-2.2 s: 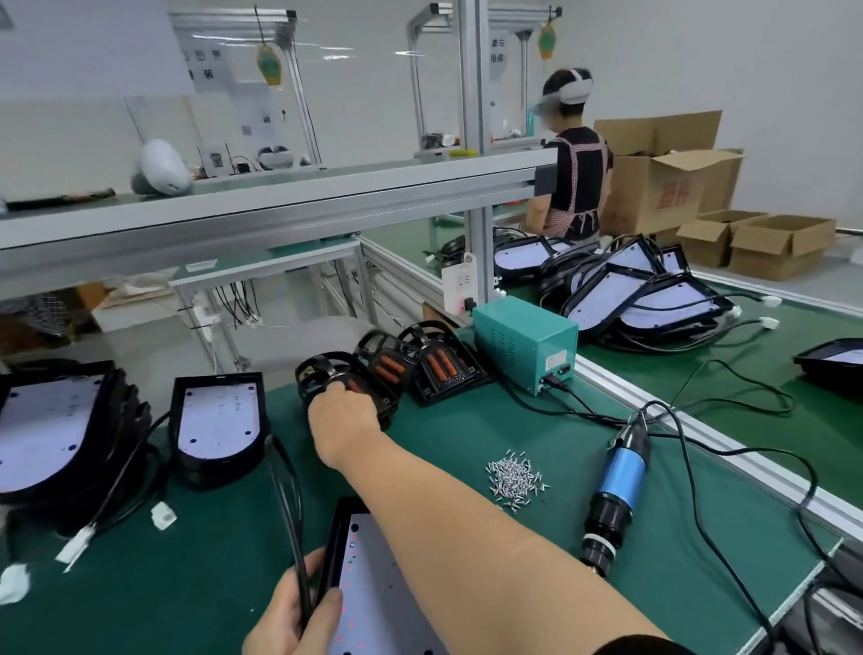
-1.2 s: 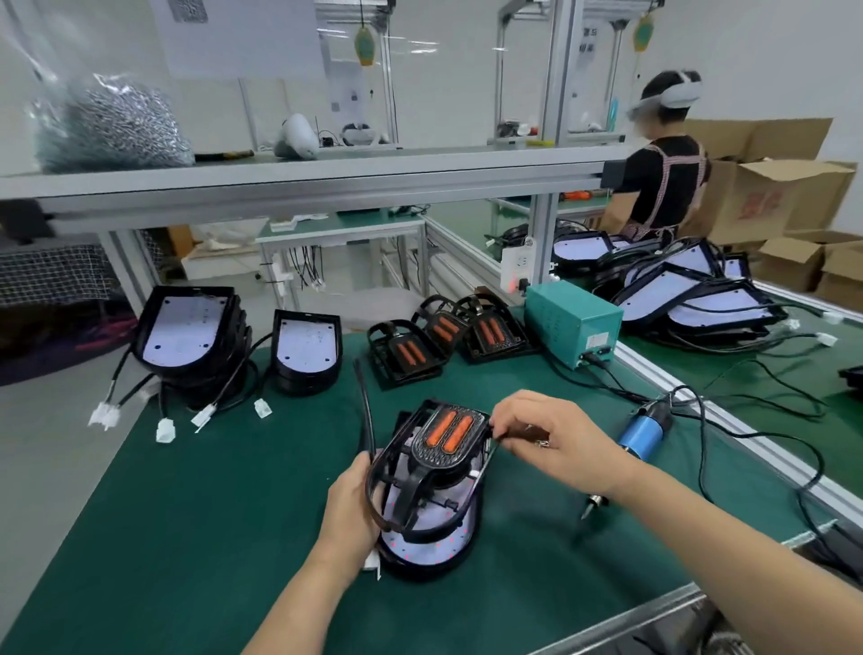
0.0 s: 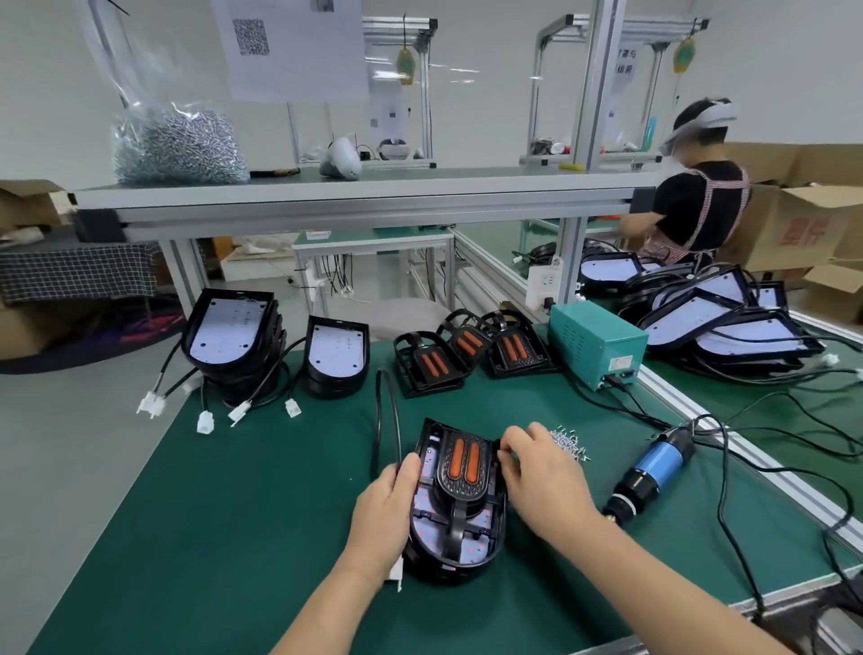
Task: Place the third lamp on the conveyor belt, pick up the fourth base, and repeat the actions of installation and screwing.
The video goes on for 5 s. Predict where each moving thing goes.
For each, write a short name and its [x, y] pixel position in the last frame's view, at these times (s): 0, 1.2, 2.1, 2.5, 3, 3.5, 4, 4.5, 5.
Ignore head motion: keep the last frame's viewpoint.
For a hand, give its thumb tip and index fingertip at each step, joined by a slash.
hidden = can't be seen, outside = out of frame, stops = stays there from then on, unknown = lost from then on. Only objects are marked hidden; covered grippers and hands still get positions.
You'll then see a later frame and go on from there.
black lamp base with white LED board and cable: [456, 508] [450, 506] [452, 500] [461, 491] stops
black plastic frame with two orange strips: [458, 489] [448, 489] [451, 484] [452, 460] stops
blue and black electric screwdriver: [650, 475] [650, 475] [650, 475] [643, 474] [698, 463] [662, 454] [633, 391] [543, 330] [545, 328]
small silver screw: hidden hidden hidden hidden hidden [571, 452] [486, 479] [461, 480] [455, 472]
left hand: [413, 451]/[431, 476] [380, 492]/[389, 467] [429, 466]/[411, 444] [518, 421]/[510, 422] [522, 454]/[529, 450] [554, 457]/[568, 453] [479, 490]/[479, 471] [459, 493]/[454, 470] [462, 485]/[455, 462]
right hand: [499, 449]/[506, 452] [479, 449]/[482, 434] [568, 438]/[571, 442] [610, 448]/[673, 450] [680, 437]/[674, 453] [674, 418]/[623, 427] [619, 356]/[598, 360] [519, 294]/[529, 309] [526, 289]/[533, 304]

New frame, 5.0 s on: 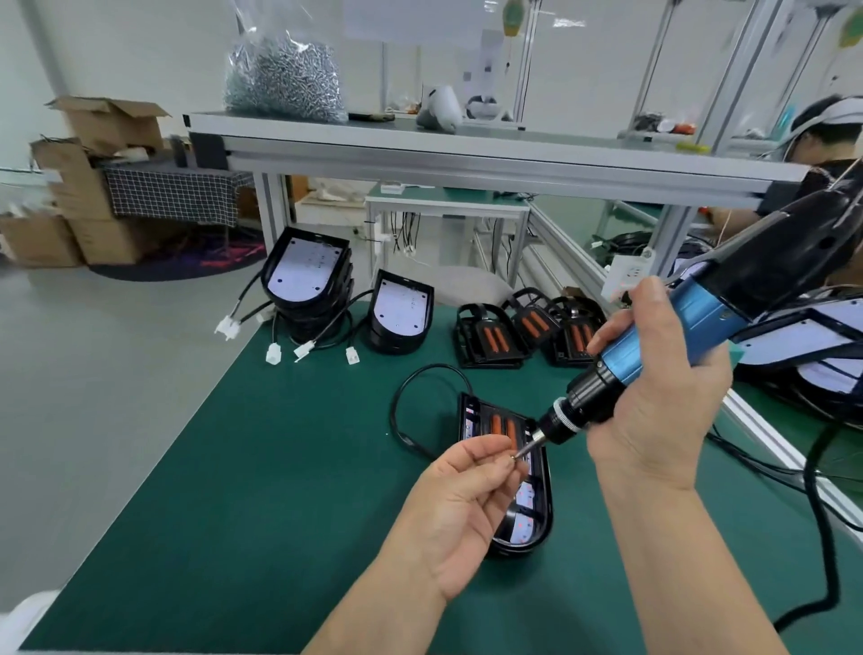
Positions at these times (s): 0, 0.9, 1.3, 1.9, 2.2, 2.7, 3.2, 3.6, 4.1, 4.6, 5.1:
black lamp base with white LED board and cable: [515, 481] [515, 481] [515, 481] [515, 481] [515, 481] [485, 493] [489, 490] [490, 489] [491, 487] [491, 490] [498, 493]
black plastic frame with two orange strips: [507, 439] [507, 439] [507, 439] [507, 439] [507, 439] [487, 475] stops
blue and black electric screwdriver: [674, 331] [658, 309] [646, 308] [672, 308] [687, 295] [626, 326] [610, 340] [599, 340] [580, 337] [590, 341] [768, 515]
small silver screw: [515, 456] [513, 442] [506, 439] [509, 435] [535, 419] [533, 426] [529, 437] [529, 439] hidden hidden hidden
left hand: [520, 472]/[517, 447] [520, 455]/[512, 432] [511, 456]/[504, 431] [512, 451]/[511, 427] [488, 415]/[451, 402] [503, 465]/[451, 433] stops
right hand: [645, 281]/[647, 299] [636, 269]/[644, 280] [621, 264]/[627, 275] [646, 268]/[652, 281] [650, 256]/[667, 268] [597, 290]/[621, 299] [579, 308]/[597, 321] [567, 313]/[587, 323] [543, 315]/[562, 322] [547, 318]/[569, 320] [784, 461]/[770, 477]

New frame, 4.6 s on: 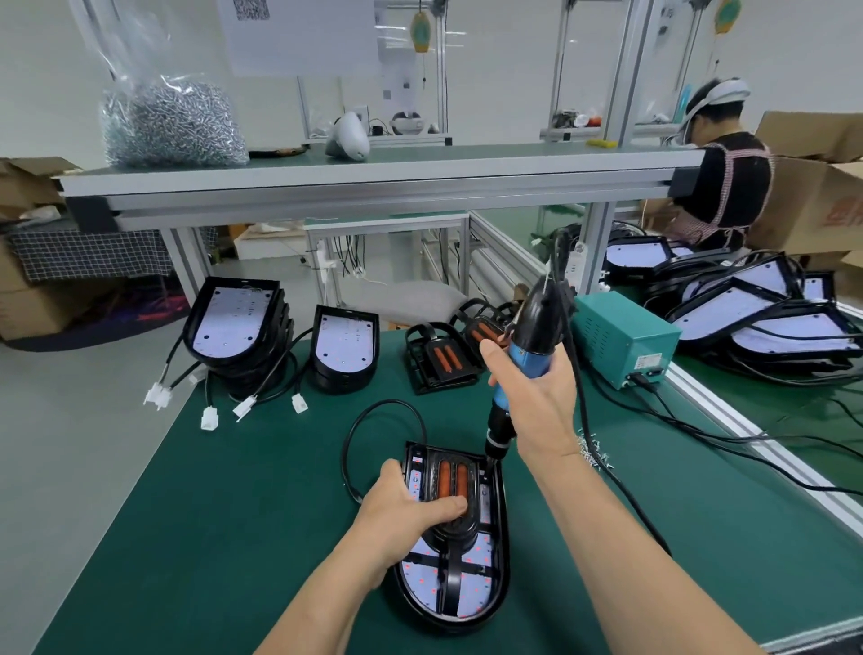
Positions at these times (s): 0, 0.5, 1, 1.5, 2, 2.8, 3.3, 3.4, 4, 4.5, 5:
black lamp base with white LED board and cable: [453, 539] [462, 542] [471, 530] [471, 530] [471, 530] [471, 530] [471, 530] [471, 530] [471, 530] [471, 530] [457, 537]
black plastic frame with two orange strips: [453, 516] [457, 517] [460, 480] [460, 480] [460, 480] [460, 480] [460, 480] [460, 480] [460, 480] [460, 480] [458, 511]
blue and black electric screwdriver: [527, 362] [724, 504] [754, 542] [753, 543] [750, 540] [747, 533] [704, 409] [691, 404] [666, 403] [648, 406] [593, 424]
small silver screw: hidden hidden hidden hidden hidden [557, 442] [521, 492] [512, 492] [496, 496] [488, 495] [502, 545]
left hand: [469, 498]/[414, 466] [472, 500]/[415, 467] [560, 453]/[553, 458] [558, 469]/[563, 465] [549, 455]/[559, 463] [532, 443]/[561, 444] [517, 505]/[527, 487] [511, 511]/[520, 492] [490, 506]/[498, 494] [486, 509]/[457, 442] [471, 499]/[412, 479]
right hand: [485, 341]/[506, 340] [734, 443]/[725, 461] [770, 482]/[753, 495] [767, 479]/[751, 493] [763, 479]/[747, 491] [764, 473]/[749, 487] [700, 343]/[710, 366] [683, 337]/[695, 357] [651, 341]/[660, 360] [635, 345]/[652, 365] [554, 384]/[569, 396]

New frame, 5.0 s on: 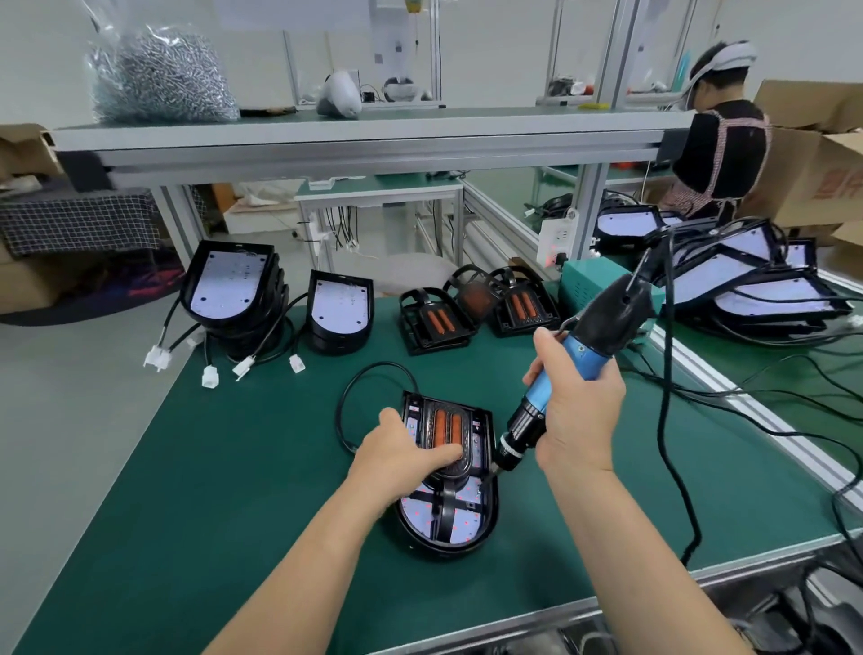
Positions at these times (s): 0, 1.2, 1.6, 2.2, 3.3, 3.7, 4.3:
black plastic frame with two orange strips: [449, 456] [447, 455] [450, 456] [450, 421] stops
blue and black electric screwdriver: [573, 367] [545, 379] [651, 345] [669, 415] [673, 398] [650, 365] [624, 369]
small silver screw: [488, 477] [473, 505] hidden hidden hidden hidden hidden
small silver screw: hidden hidden hidden hidden [517, 426] [495, 442] [481, 449]
left hand: [460, 444]/[405, 429] [463, 443]/[413, 430] [466, 445]/[413, 432] [526, 398]/[528, 392] [511, 432]/[520, 425] [487, 451]/[496, 447] [477, 457]/[483, 450]
right hand: [537, 331]/[552, 342] [501, 358]/[522, 366] [627, 296]/[642, 315] [690, 367]/[672, 376] [689, 343]/[685, 361] [654, 309]/[651, 325] [620, 312]/[625, 325]

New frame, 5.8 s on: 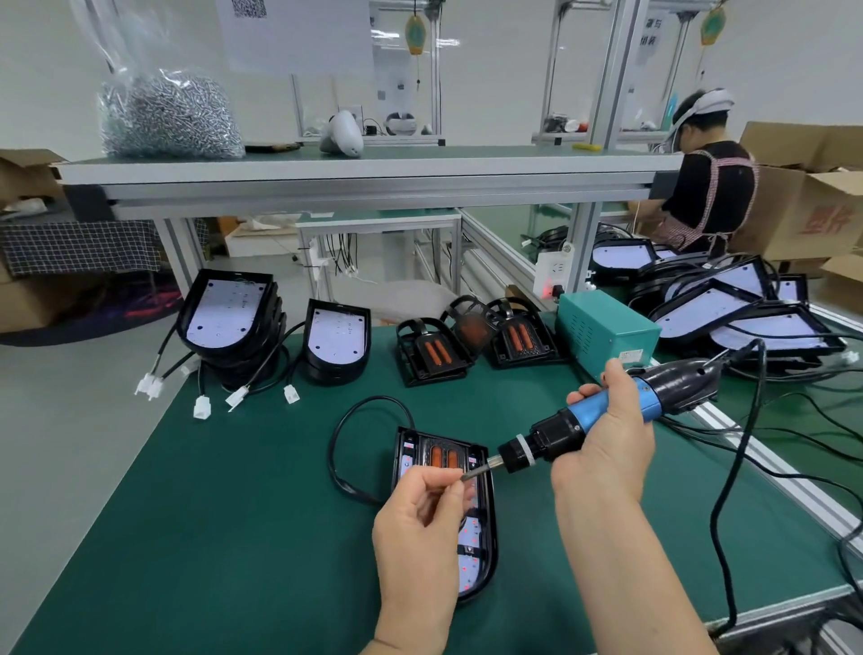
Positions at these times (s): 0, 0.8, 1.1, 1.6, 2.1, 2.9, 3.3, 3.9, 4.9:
black lamp base with white LED board and cable: [458, 513] [452, 518] [452, 517] [450, 516] [447, 517] [445, 515] [453, 503] [474, 500] [474, 500]
black plastic frame with two orange strips: [445, 465] [450, 497] [450, 496] [448, 495] [445, 496] [446, 494] [459, 483] [468, 449] [468, 449]
blue and black electric screwdriver: [604, 412] [506, 327] [480, 325] [466, 329] [443, 336] [635, 413] [670, 455] stops
small silver screw: [462, 478] [426, 439] [412, 436] [411, 439] [404, 447] hidden hidden hidden hidden
left hand: [456, 490]/[465, 482] [453, 480]/[429, 472] [451, 478]/[424, 468] [450, 476]/[423, 466] [442, 484]/[416, 469] [445, 479]/[425, 467] [460, 468]/[442, 461] [538, 420]/[541, 419] [528, 436]/[539, 436]
right hand: [605, 359]/[609, 373] [485, 293]/[497, 305] [453, 293]/[468, 306] [440, 300]/[454, 313] [409, 320]/[426, 331] [634, 366]/[635, 379] [685, 403]/[678, 417] [688, 411]/[670, 421] [685, 410]/[671, 421]

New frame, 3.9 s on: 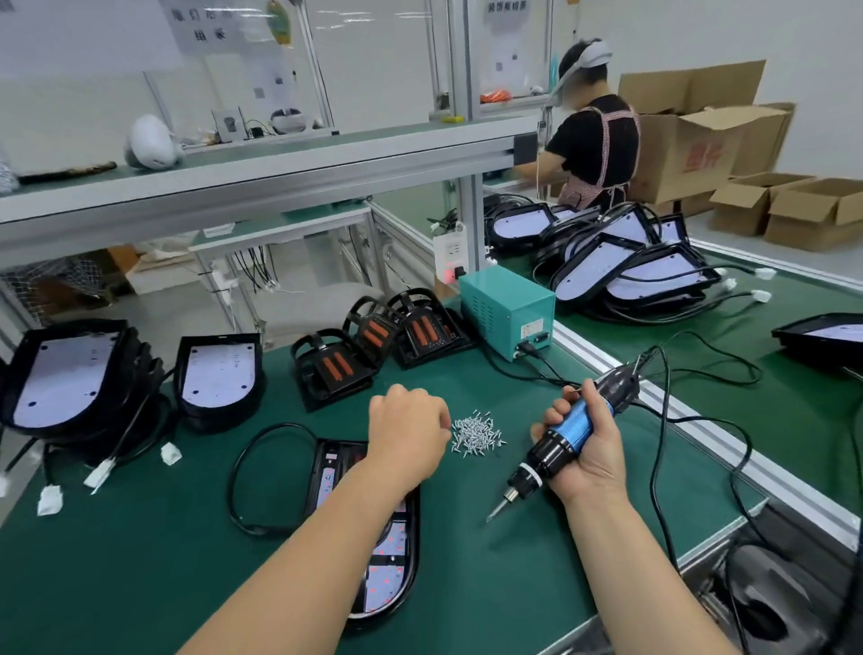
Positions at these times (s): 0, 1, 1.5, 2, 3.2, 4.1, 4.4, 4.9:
black plastic frame with two orange strips: [351, 470] [351, 470] [351, 470] [351, 470] [351, 470] [351, 470] [366, 509] [367, 509]
blue and black electric screwdriver: [569, 432] [571, 429] [574, 427] [556, 428] [501, 426] [480, 408] [433, 393] [400, 389]
small silver screw: hidden hidden [465, 432] [428, 487] [377, 525] [355, 508] [332, 526] [330, 549]
left hand: [441, 420]/[446, 418] [438, 437]/[446, 436] [457, 432]/[466, 427] [415, 489]/[425, 485] [365, 540]/[371, 535] [345, 545]/[284, 503] [380, 542]/[338, 539] [376, 541]/[345, 532]
right hand: [580, 379]/[568, 392] [578, 379]/[568, 391] [580, 377]/[569, 389] [566, 372]/[561, 390] [499, 366]/[500, 388] [476, 352]/[478, 371] [415, 343]/[429, 358] [364, 353]/[382, 368]

